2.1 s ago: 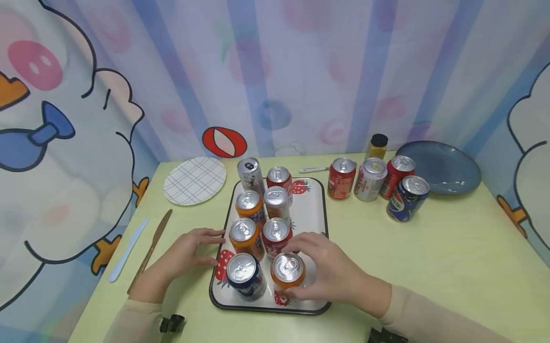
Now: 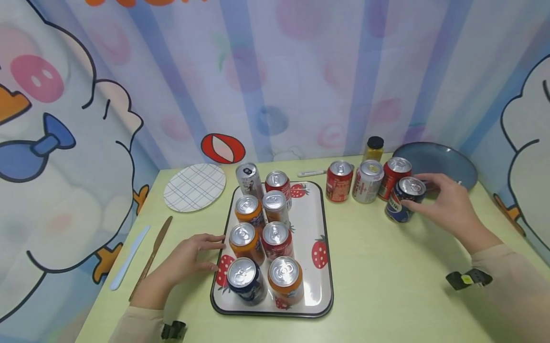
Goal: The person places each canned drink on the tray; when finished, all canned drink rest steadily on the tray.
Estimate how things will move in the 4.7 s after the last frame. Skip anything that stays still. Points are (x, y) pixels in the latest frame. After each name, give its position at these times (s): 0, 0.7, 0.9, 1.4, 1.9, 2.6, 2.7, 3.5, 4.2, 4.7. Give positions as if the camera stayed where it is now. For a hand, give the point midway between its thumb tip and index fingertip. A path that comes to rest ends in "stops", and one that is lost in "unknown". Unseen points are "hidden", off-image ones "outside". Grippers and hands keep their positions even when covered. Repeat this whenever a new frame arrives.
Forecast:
blue Pepsi can: (405, 199) (342, 200) (320, 195) (304, 192) stops
red cola can: (394, 176) (394, 176) (394, 176) (394, 176) (394, 176) (394, 176) (394, 178) (396, 182) (356, 210) (313, 216)
right hand: (397, 190) (338, 192) (318, 188) (300, 184) (307, 183) (383, 168) (387, 167) (390, 173) (352, 201) (310, 207)

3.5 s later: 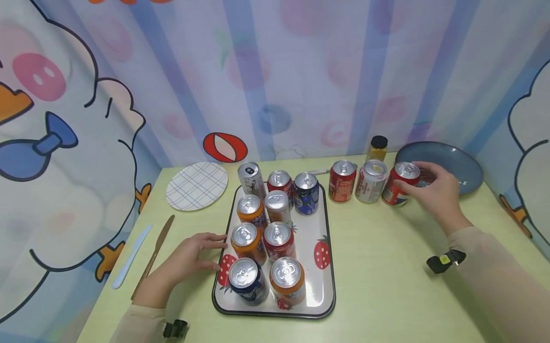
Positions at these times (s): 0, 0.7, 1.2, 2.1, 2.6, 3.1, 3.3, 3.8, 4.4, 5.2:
red cola can: (400, 183) (359, 211) (315, 217) (307, 216) stops
white and pink soda can: (371, 181) (371, 181) (371, 181) (371, 181) (371, 181) (371, 181) (370, 182) (371, 191) (345, 231) (313, 248)
right hand: (393, 173) (355, 201) (312, 207) (320, 205) (364, 178) (365, 172) (366, 171) (367, 182) (344, 221) (310, 237)

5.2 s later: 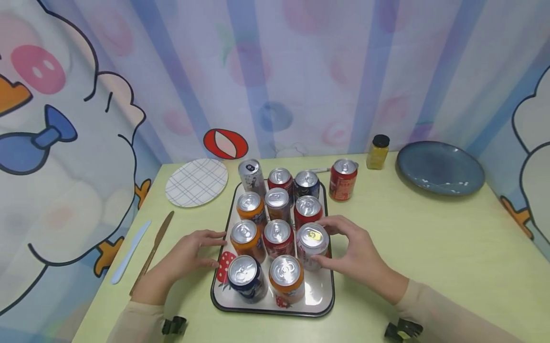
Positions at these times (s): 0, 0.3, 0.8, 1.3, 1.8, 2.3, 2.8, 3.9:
red and orange soda can: (343, 179) (343, 179) (343, 179) (343, 179) (343, 181) (353, 202) (356, 239) (315, 279)
right hand: (310, 236) (320, 232) (349, 188) (345, 169) (339, 171) (348, 191) (350, 225) (311, 267)

